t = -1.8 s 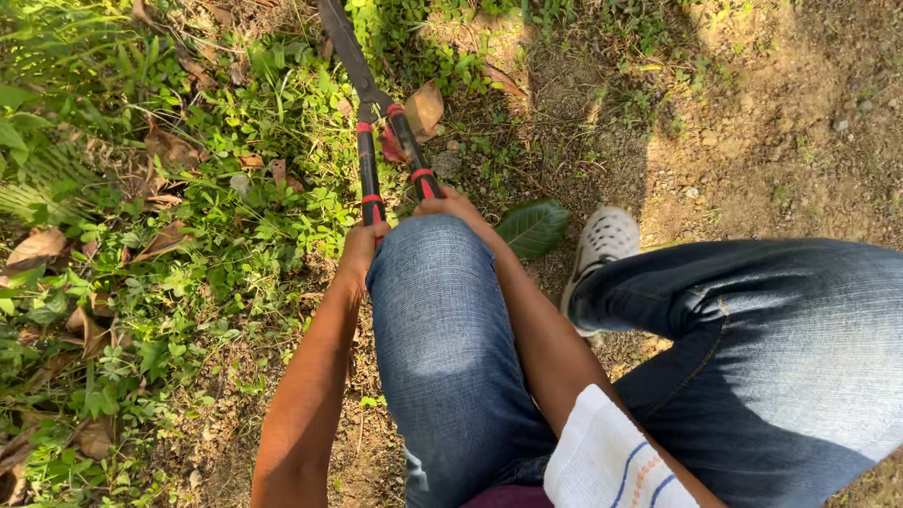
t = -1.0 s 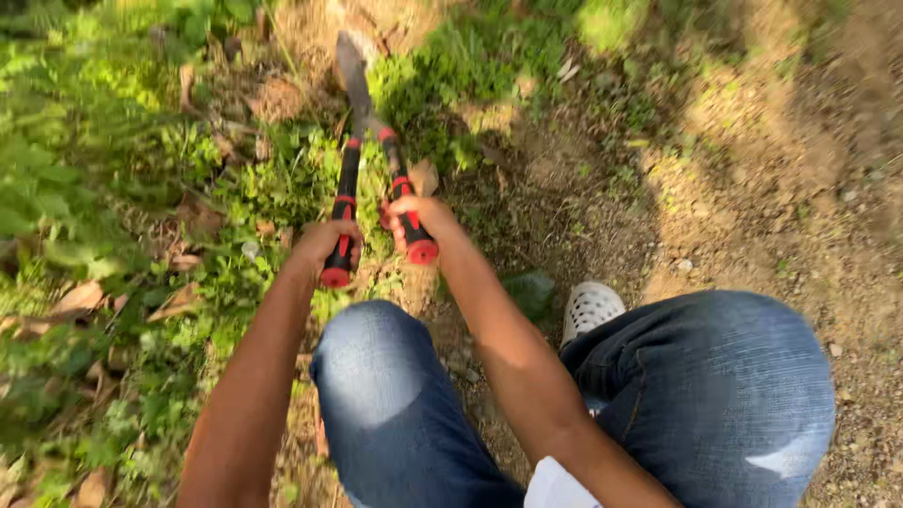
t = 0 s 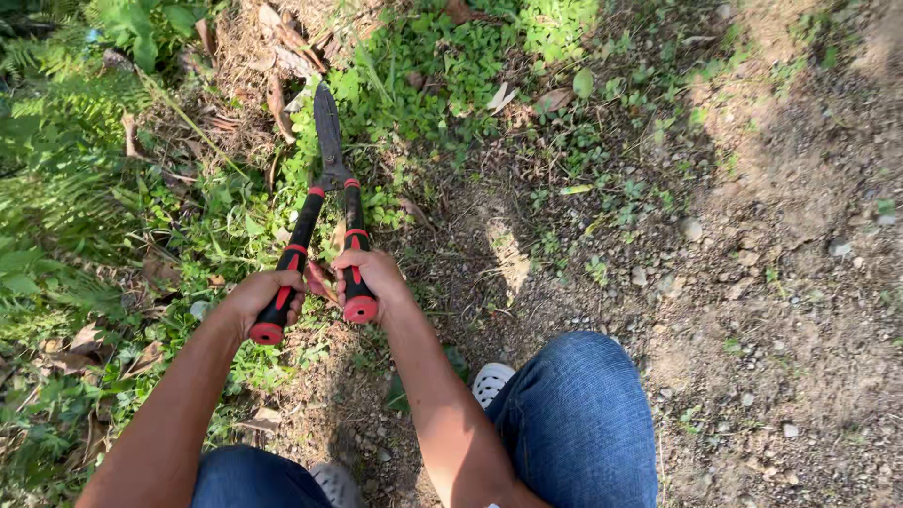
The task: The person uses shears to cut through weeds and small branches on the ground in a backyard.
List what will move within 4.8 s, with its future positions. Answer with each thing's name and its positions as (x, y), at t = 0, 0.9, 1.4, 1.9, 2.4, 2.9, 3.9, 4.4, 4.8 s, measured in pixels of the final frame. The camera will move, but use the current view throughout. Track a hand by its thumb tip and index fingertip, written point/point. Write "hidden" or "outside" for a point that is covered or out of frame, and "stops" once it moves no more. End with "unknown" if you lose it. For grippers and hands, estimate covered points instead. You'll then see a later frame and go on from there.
hedge shears with black and red handles: (334, 176) (396, 191) (391, 177) (426, 167) (464, 165) (436, 158) (422, 182) (451, 170) (450, 83)
left hand: (302, 284)/(301, 287) (358, 292)/(363, 288) (355, 263)/(349, 237) (376, 268)/(377, 261) (446, 244)/(444, 243) (409, 260)/(406, 260) (400, 281)/(397, 275) (407, 253)/(411, 257) (399, 235)/(393, 238)
right hand: (338, 261)/(343, 266) (471, 261)/(475, 257) (457, 230)/(450, 224) (496, 248)/(499, 240) (479, 237)/(484, 238) (483, 243)/(489, 231) (459, 266)/(466, 258) (444, 254)/(453, 249) (449, 236)/(464, 229)

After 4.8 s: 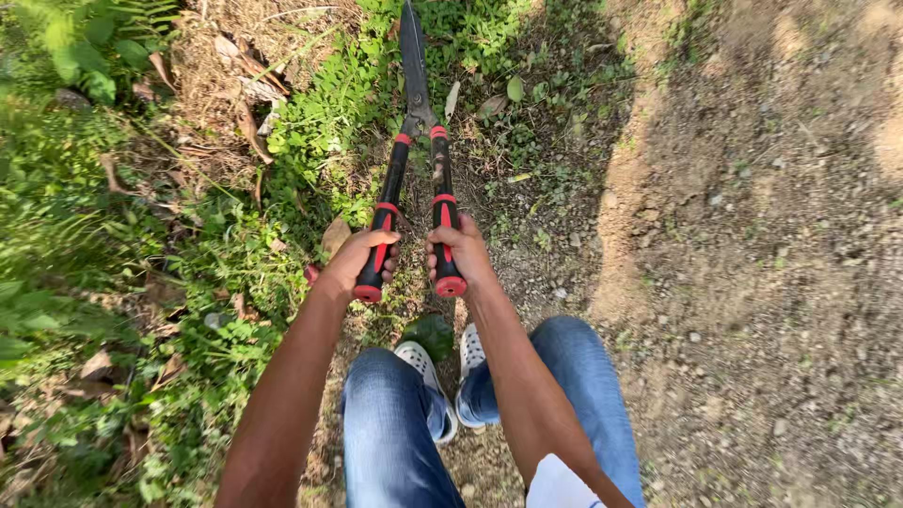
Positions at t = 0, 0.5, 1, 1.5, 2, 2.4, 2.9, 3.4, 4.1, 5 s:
hedge shears with black and red handles: (419, 121) outside outside outside outside hidden hidden hidden outside outside
left hand: (396, 236)/(390, 238) (552, 294)/(523, 269) (850, 236)/(813, 232) outside outside outside outside outside outside outside
right hand: (434, 232)/(443, 225) (621, 278)/(610, 245) outside outside outside outside outside outside outside outside

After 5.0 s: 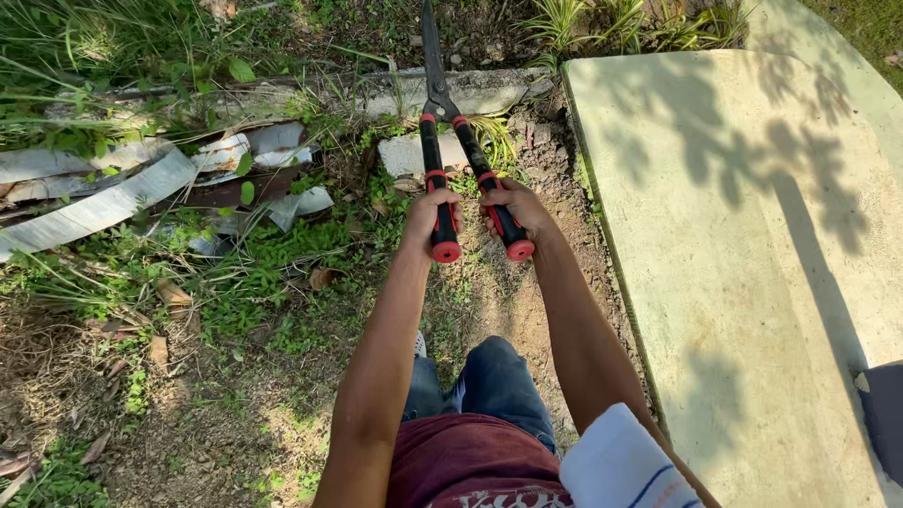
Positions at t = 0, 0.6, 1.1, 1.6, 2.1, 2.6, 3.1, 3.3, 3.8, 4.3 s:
hedge shears with black and red handles: (440, 106) outside outside outside outside outside outside outside outside outside
left hand: (454, 194)/(456, 198) (540, 72)/(537, 76) outside outside outside outside outside outside outside outside
right hand: (486, 200)/(487, 189) (558, 61)/(556, 58) outside outside outside outside outside outside outside outside

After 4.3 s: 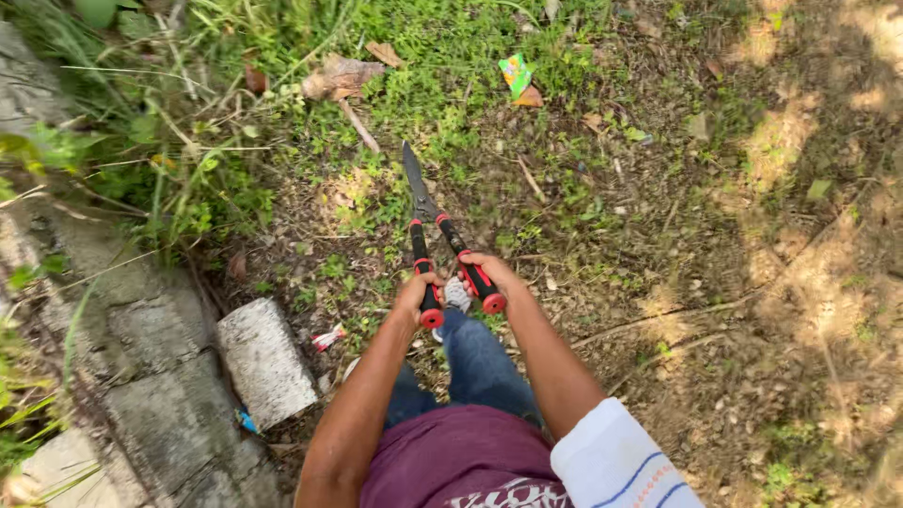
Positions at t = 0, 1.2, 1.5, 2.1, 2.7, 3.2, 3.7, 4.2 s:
hedge shears with black and red handles: (426, 210) (458, 193) (455, 181) (463, 170) (473, 181) (465, 179) (451, 178) (447, 161)
left hand: (439, 282)/(437, 285) (433, 241)/(431, 240) (436, 224)/(435, 223) (439, 217)/(437, 214) (438, 223)/(438, 218) (440, 224)/(438, 220) (419, 224)/(419, 219) (422, 215)/(420, 207)
right hand: (462, 262)/(461, 269) (479, 238)/(478, 232) (476, 224)/(477, 218) (478, 216)/(480, 211) (490, 229)/(491, 224) (476, 228)/(477, 221) (474, 225)/(473, 216) (466, 215)/(466, 202)

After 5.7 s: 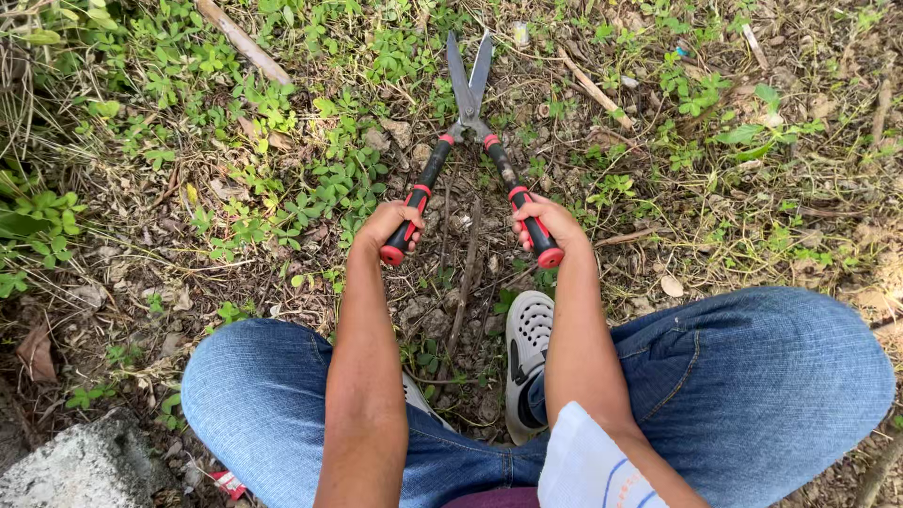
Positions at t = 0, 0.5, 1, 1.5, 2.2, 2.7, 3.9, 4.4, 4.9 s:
hedge shears with black and red handles: (468, 124) (424, 82) (336, 117) (302, 96) (309, 191) (292, 180) (186, 183) (81, 196) outside
left hand: (419, 222)/(417, 214) (424, 185)/(422, 186) (355, 210)/(351, 212) (313, 189)/(308, 184) (313, 319)/(307, 304) (338, 262)/(334, 265) (258, 317)/(250, 321) (207, 351)/(196, 355) (12, 338)/outside
right hand: (519, 214)/(516, 202) (454, 176)/(457, 167) (382, 187)/(382, 188) (384, 180)/(380, 177) (421, 249)/(404, 229) (357, 247)/(355, 247) (279, 284)/(281, 275) (228, 311)/(224, 293) (39, 261)/(41, 232)

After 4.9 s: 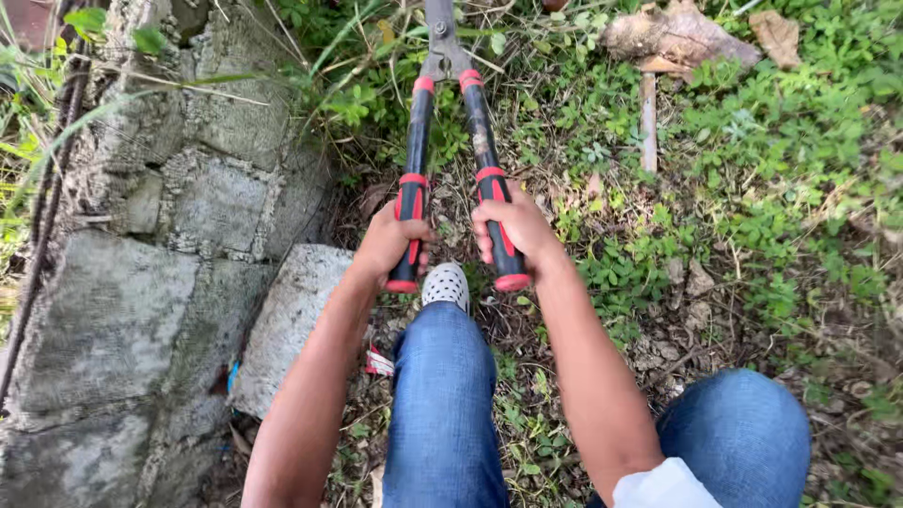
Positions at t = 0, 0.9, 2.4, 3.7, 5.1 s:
hedge shears with black and red handles: (446, 59) outside outside outside outside
left hand: (428, 233)/(418, 221) (266, 145)/(264, 148) outside outside (165, 77)/(173, 83)
right hand: (478, 214)/(487, 196) (301, 94)/(305, 94) outside outside outside

